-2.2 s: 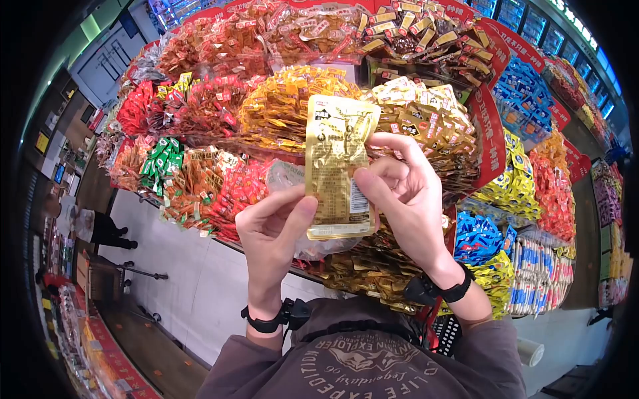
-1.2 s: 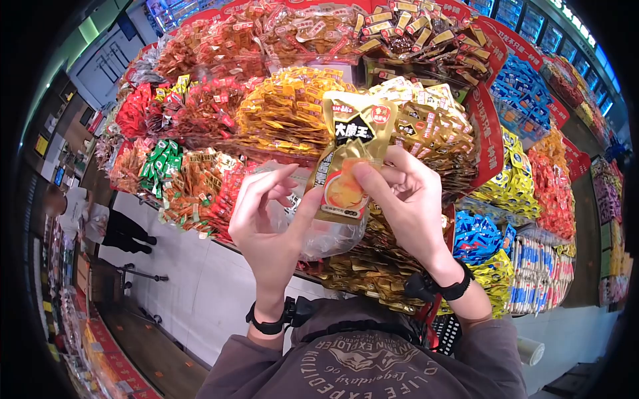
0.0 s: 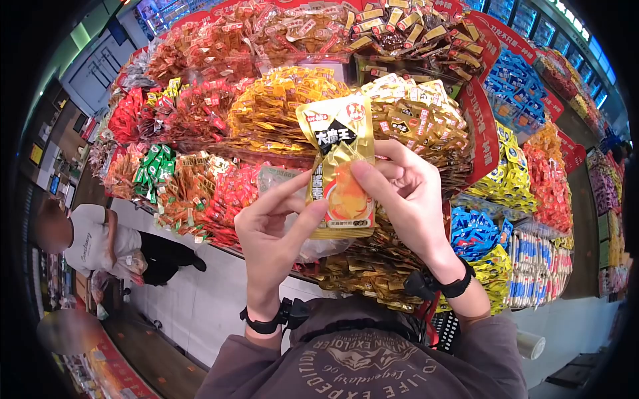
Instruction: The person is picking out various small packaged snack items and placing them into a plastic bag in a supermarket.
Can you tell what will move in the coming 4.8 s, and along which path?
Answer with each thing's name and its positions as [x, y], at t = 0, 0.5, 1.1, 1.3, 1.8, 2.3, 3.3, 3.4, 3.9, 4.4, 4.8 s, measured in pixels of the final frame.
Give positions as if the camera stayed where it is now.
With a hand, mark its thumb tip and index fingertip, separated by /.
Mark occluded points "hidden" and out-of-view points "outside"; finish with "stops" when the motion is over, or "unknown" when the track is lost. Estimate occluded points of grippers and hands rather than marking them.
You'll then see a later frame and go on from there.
gold snack packet: [340, 167] [325, 173] [297, 201] [278, 217] [271, 227] [285, 236] hidden hidden hidden hidden hidden
clear plastic bag: [305, 219] [295, 222] [289, 227] [279, 222] [267, 229] [279, 220] [272, 218] [263, 218] [247, 277] [288, 340] [302, 364]
black shopping basket with red handle: [444, 327] [444, 327] [444, 327] [444, 327] [444, 327] [444, 327] [444, 327] [444, 327] [444, 327] [444, 327] [441, 363]
left hand: [321, 206]/[306, 167] [308, 213]/[294, 178] [247, 202]/[244, 198] [221, 203]/[226, 204] [206, 206]/[213, 209] [228, 204]/[234, 196] [248, 198]/[248, 177] [226, 194]/[240, 177] [170, 268]/[200, 268] [194, 353]/[222, 343] [239, 368]/[257, 364]
right hand: [356, 167]/[353, 148] [334, 180]/[336, 166] [305, 224]/[329, 220] [297, 225]/[303, 214] [302, 233]/[295, 211] [331, 210]/[319, 200] [324, 247]/[323, 214] [334, 253]/[334, 219] [397, 324]/[403, 288] [366, 383]/[373, 370] [406, 352]/[410, 349]

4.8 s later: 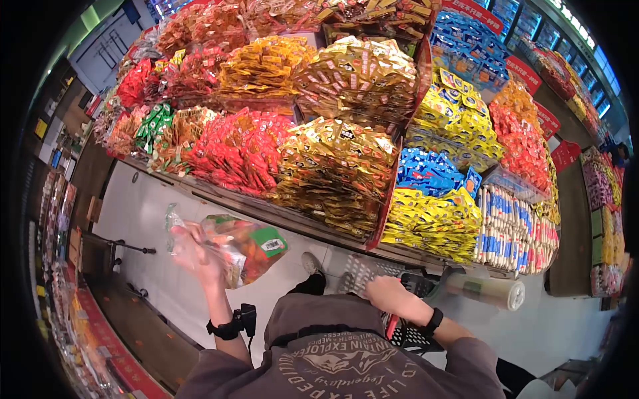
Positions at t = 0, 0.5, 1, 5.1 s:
clear plastic bag: [232, 247] [241, 261] [218, 279] [476, 351]
black shopping basket with red handle: [401, 309] [395, 313] [376, 303] hidden
left hand: [172, 226]/[193, 241] [188, 241]/[212, 256] [191, 267]/[195, 267] [472, 355]/[468, 351]
right hand: [361, 291]/[367, 289] [389, 294]/[404, 306] [385, 303]/[398, 309] [502, 281]/[500, 274]

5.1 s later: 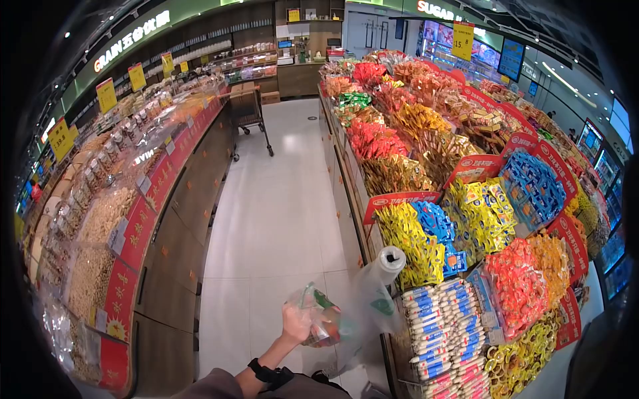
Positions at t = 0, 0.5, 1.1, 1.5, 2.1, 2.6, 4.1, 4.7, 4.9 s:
clear plastic bag: [319, 317] [264, 380] outside outside outside [494, 387] outside [530, 384] [536, 376]
left hand: [316, 309]/[318, 308] [252, 365]/[256, 363] [239, 390]/[241, 387] outside outside [513, 369]/[515, 353] outside/[486, 393] [525, 375]/[534, 365] [526, 375]/[547, 360]
right hand: outside outside outside outside outside outside [503, 398]/outside [558, 360]/[546, 369] [560, 355]/[550, 366]

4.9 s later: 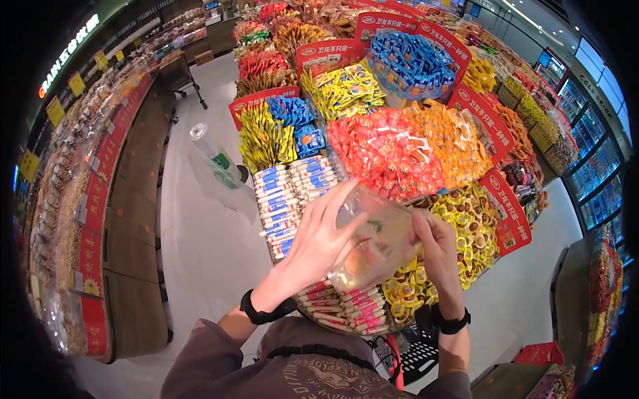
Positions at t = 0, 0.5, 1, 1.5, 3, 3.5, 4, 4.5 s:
gold snack packet: hidden [390, 237] [374, 260] [376, 267] [378, 272] [383, 281] [375, 290] [355, 277]
clear plastic bag: [369, 237] [451, 216] [405, 250] [405, 267] [408, 262] [425, 277] [404, 302] [361, 316]
left hand: [356, 236]/[368, 206] [352, 188]/[353, 189] [347, 274]/[324, 240] [381, 291]/[371, 229] [372, 293]/[343, 246] [384, 289]/[368, 243] [357, 286]/[342, 236] [349, 274]/[319, 242]
right hand: [412, 209]/[407, 230] [452, 196]/[439, 216] [434, 224]/[428, 244] [425, 235]/[419, 249] [427, 237]/[426, 237] [426, 247]/[425, 245] [423, 250]/[423, 241] [400, 228]/[399, 226]

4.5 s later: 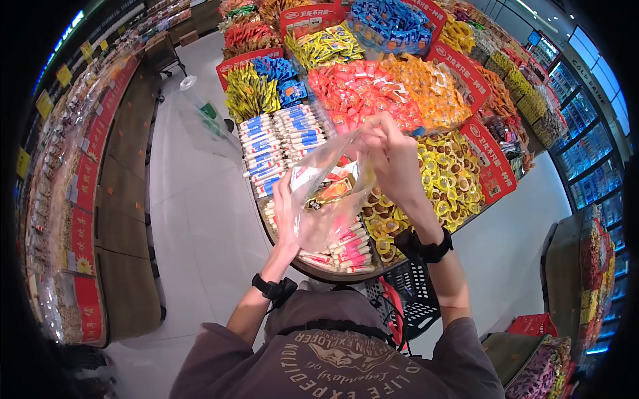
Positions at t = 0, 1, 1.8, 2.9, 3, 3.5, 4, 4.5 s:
gold snack packet: [332, 192] [379, 215] stops
clear plastic bag: [329, 192] [422, 205] [420, 229] stops
yellow-wrapped quail egg snack: hidden hidden hidden [415, 176] [406, 177] [386, 171] [384, 156] [382, 161]
left hand: [330, 204]/[299, 170] [361, 268]/[318, 183] [293, 198]/[304, 201] [393, 199]/[391, 176] [394, 196]/[391, 175] [365, 165]/[362, 146] [375, 178]/[364, 147] [375, 176]/[360, 144]
right hand: [370, 129]/[369, 130] [383, 180]/[396, 164] [388, 205]/[389, 193] [428, 159]/[418, 154] [419, 162]/[412, 154] [403, 174]/[393, 146] [401, 183]/[404, 167] [393, 181]/[405, 156]

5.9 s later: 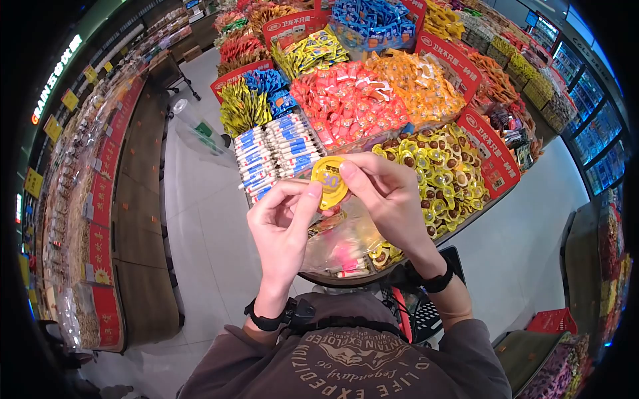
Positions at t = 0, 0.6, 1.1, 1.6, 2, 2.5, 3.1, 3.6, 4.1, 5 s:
clear plastic bag: [339, 235] [339, 235] [339, 235] [339, 235] [339, 235] [319, 211] [315, 210] [323, 217] stops
yellow-wrapped quail egg snack: [330, 182] [332, 185] [329, 188] [328, 182] [364, 175] [300, 220] [304, 218] [303, 231] stops
left hand: [314, 185]/[320, 191] [320, 195]/[321, 196] [317, 198]/[318, 198] [317, 196]/[319, 194] [298, 222]/[290, 204] [273, 193]/[270, 194] [271, 194]/[267, 193] [280, 204]/[273, 203] [258, 212]/[265, 215] [249, 188]/[260, 191]
right hand: [340, 169]/[330, 161] [344, 167]/[331, 165] [341, 170]/[329, 167] [327, 187]/[323, 163] [361, 168]/[360, 154] [311, 224]/[308, 217] [309, 222]/[303, 217] [359, 134]/[355, 131] [360, 105]/[364, 92] [350, 85]/[353, 90]

